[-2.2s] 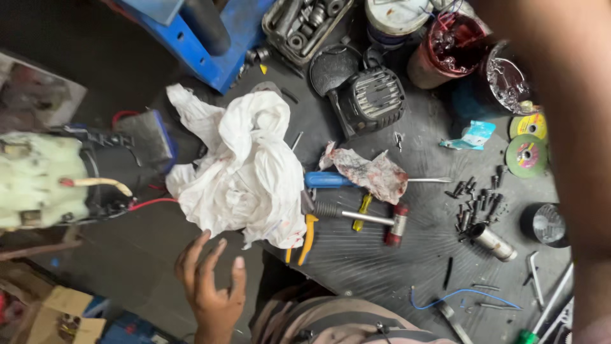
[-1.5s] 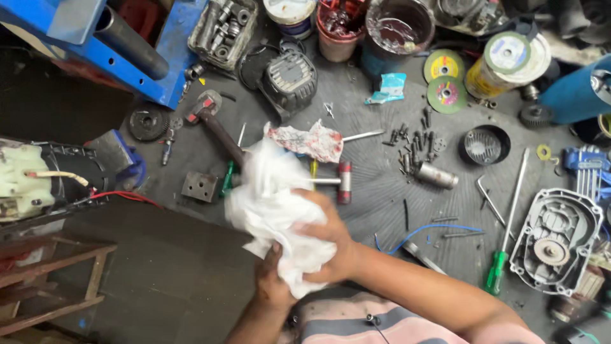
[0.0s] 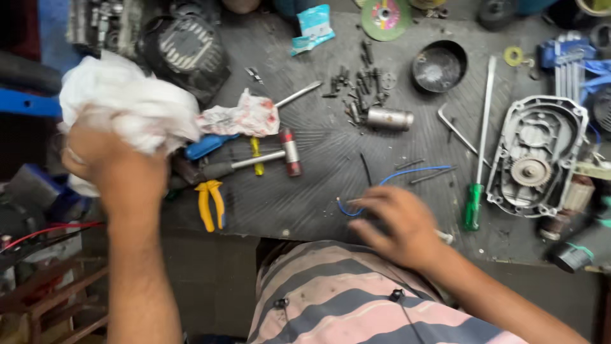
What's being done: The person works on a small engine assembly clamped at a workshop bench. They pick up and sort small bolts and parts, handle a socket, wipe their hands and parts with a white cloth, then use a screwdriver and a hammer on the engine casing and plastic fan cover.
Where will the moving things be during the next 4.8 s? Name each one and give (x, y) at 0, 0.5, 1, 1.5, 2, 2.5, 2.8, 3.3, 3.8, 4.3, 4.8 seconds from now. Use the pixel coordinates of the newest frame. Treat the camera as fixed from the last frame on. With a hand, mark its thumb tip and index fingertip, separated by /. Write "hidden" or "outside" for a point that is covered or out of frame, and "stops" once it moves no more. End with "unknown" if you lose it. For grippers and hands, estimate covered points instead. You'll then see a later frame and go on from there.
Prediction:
large white cloth: (129, 105) (125, 133) stops
metal connecting rod: (443, 236) (399, 194) (361, 183) (325, 196) (315, 202) (331, 153) (344, 147) (351, 151) (346, 169) (322, 214) (243, 274)
right hand: (351, 233)/(354, 209) (403, 211)/(405, 202) (364, 202)/(361, 190) (340, 211)/(334, 195) (337, 215)/(328, 204) (344, 177)/(338, 163) (350, 165)/(355, 148) (355, 170)/(356, 149) (352, 185)/(346, 162) (336, 213)/(329, 191) (276, 257)/(264, 240)

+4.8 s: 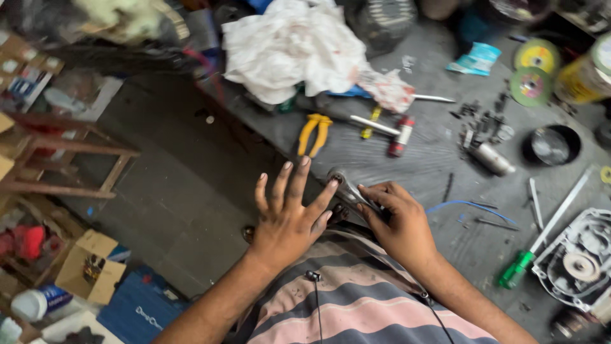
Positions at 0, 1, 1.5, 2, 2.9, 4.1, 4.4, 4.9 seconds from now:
metal connecting rod: (356, 196) (144, 193) (56, 132) (75, 80) (71, 50) (53, 62) (64, 68) outside
left hand: (328, 214)/(333, 183) (118, 219)/(142, 193) (84, 154)/(76, 139) (55, 89)/(57, 79) (66, 50)/(73, 43) (36, 52)/(78, 72) (50, 62)/(73, 72) outside
right hand: (362, 207)/(362, 188) (155, 206)/(162, 195) (34, 139)/(35, 128) (60, 94)/(62, 71) (73, 83)/(90, 63) (54, 67)/(82, 50) (58, 70)/(85, 49) (66, 81)/(73, 63)

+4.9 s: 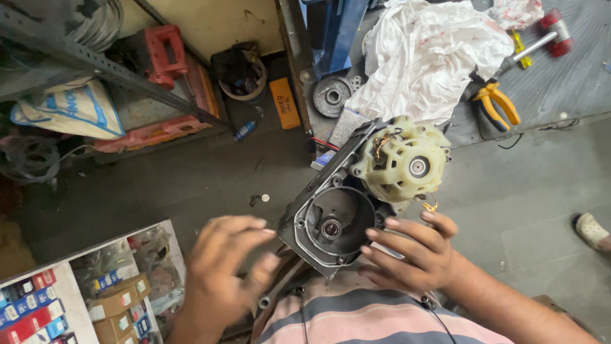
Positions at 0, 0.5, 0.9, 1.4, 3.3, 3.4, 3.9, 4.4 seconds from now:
left hand: (287, 258)/(278, 230) (347, 296)/(329, 221) (326, 295)/(334, 238) (324, 296)/(328, 235) (592, 5)/outside outside outside outside
right hand: (364, 265)/(371, 246) (412, 233)/(436, 231) (413, 219)/(428, 204) (443, 264)/(470, 253) outside outside outside outside

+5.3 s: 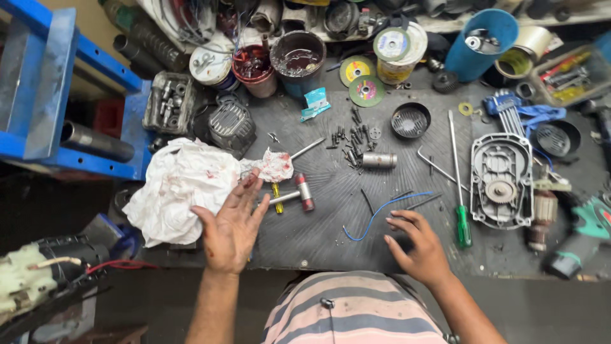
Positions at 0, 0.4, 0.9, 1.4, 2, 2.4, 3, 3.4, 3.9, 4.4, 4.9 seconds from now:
left hand: (196, 210)/(252, 180) (311, 232)/(326, 214) (331, 225)/(345, 218) (332, 233)/(342, 226) (318, 222)/(331, 207) (336, 242)/(322, 209) (352, 240)/(330, 208) (349, 238)/(328, 208) stops
right hand: (390, 239)/(392, 222) (381, 240)/(383, 229) (383, 238)/(385, 230) (383, 240)/(385, 232) (389, 237)/(389, 225) (384, 245)/(387, 237) stops

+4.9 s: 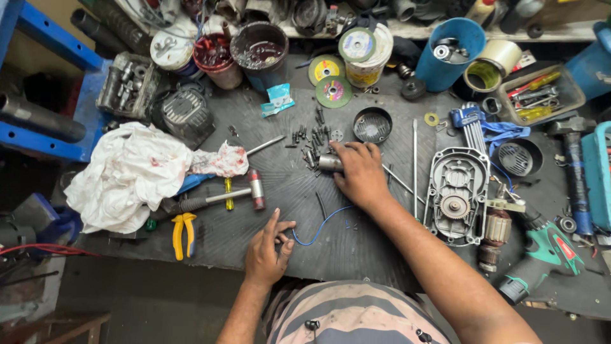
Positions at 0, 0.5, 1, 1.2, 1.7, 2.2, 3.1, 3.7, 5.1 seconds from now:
steel cylindrical socket: (332, 163) (364, 190) (354, 198) stops
right hand: (335, 176)/(333, 139) (367, 203)/(366, 167) (351, 155)/(356, 147) (342, 107)/(345, 103) (335, 126)/(333, 118) (324, 169)/(314, 138) (340, 147)/(340, 134) (359, 138)/(345, 135) (336, 162)/(334, 150)

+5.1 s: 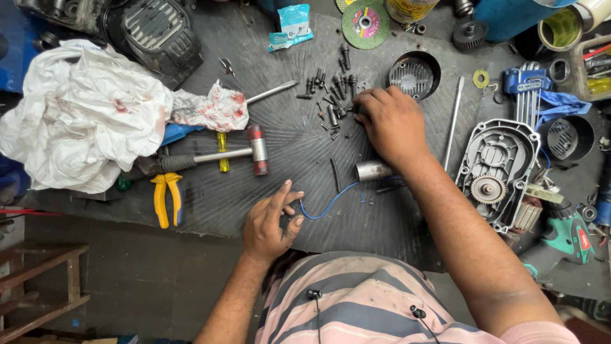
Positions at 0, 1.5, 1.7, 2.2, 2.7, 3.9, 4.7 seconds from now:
small dark bolt with collar: (354, 109) (275, 234) (270, 239) (285, 232) (322, 218) (398, 193) (385, 205)
left hand: (305, 216)/(289, 181) (214, 307)/(257, 234) (175, 315)/(239, 239) (206, 307)/(268, 227) (299, 286)/(315, 225) (243, 128)/(305, 101) outside
right hand: (358, 120)/(358, 105) (290, 244)/(308, 228) (285, 249)/(298, 232) (293, 244)/(297, 230) (340, 230)/(342, 218) (408, 202)/(405, 188) (400, 212)/(393, 201)

